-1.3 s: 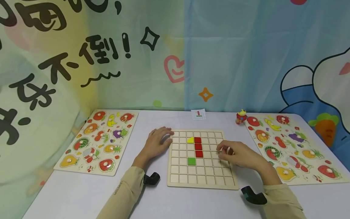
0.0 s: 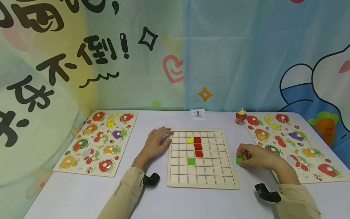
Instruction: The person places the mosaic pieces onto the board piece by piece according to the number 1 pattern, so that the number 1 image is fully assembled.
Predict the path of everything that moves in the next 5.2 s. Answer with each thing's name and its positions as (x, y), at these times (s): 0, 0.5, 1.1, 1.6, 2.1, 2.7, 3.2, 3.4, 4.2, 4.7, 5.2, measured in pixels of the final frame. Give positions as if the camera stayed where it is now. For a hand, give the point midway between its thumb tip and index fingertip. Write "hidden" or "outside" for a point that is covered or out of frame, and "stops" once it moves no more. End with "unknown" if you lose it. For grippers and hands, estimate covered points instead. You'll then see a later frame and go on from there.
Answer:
green square mosaic tile: (240, 159) (235, 158) (235, 155) (229, 152) (222, 153) (212, 157) (205, 159) (204, 160) (201, 161) stops
right hand: (240, 159) (236, 157) (235, 154) (230, 151) (223, 153) (212, 157) (206, 158) (204, 160) (202, 161) (202, 161) (213, 153)

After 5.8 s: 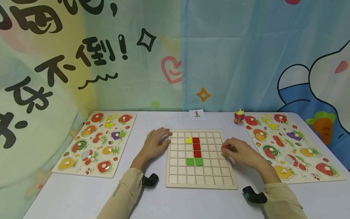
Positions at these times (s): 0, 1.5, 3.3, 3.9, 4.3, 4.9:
green square mosaic tile: hidden (234, 149) (208, 161) stops
right hand: (225, 149) (235, 148) (210, 159) stops

